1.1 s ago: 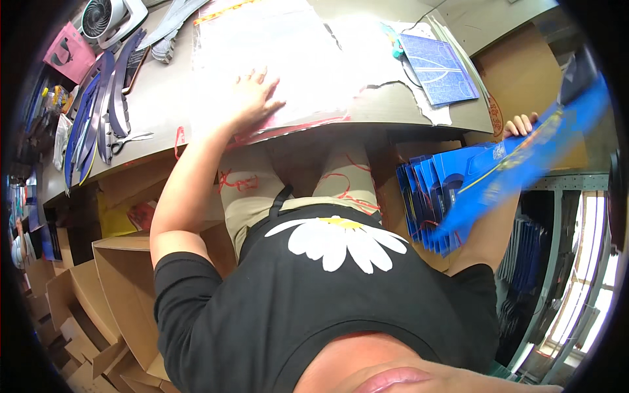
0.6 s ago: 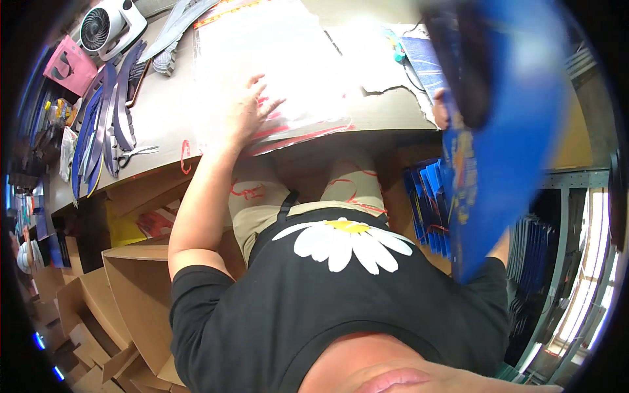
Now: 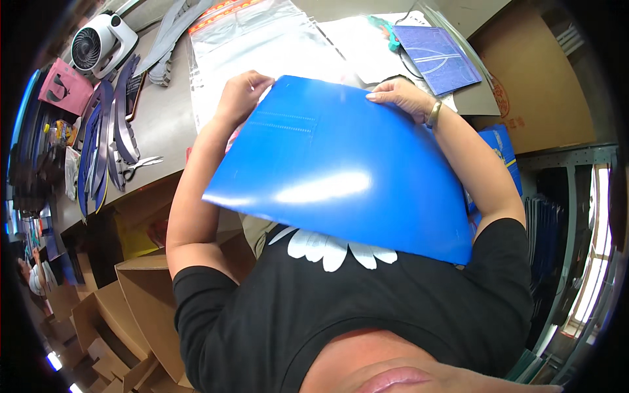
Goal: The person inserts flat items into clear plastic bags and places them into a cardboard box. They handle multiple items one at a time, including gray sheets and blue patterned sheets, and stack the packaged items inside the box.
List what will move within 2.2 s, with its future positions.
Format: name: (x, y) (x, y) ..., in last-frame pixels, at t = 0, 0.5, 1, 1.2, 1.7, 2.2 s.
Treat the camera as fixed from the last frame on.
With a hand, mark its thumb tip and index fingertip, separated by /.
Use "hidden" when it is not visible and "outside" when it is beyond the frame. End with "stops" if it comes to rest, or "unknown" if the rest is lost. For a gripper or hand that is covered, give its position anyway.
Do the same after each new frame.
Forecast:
flat blue gift bag: (344, 165) (350, 126) (356, 106) (351, 107) (333, 106) (282, 97)
clear plastic bag: (258, 57) (258, 57) (256, 34) (240, 34) (250, 32) outside
left hand: (269, 84)/(271, 81) (233, 112)/(234, 108) (228, 108)/(209, 89) (223, 105)/(192, 84) (237, 85)/(242, 84) (178, 62)/(191, 56)
right hand: (369, 97)/(372, 104) (386, 82)/(396, 73) (302, 141)/(264, 122) (297, 133)/(263, 117) (256, 134)/(248, 103) (376, 19)/(367, 29)

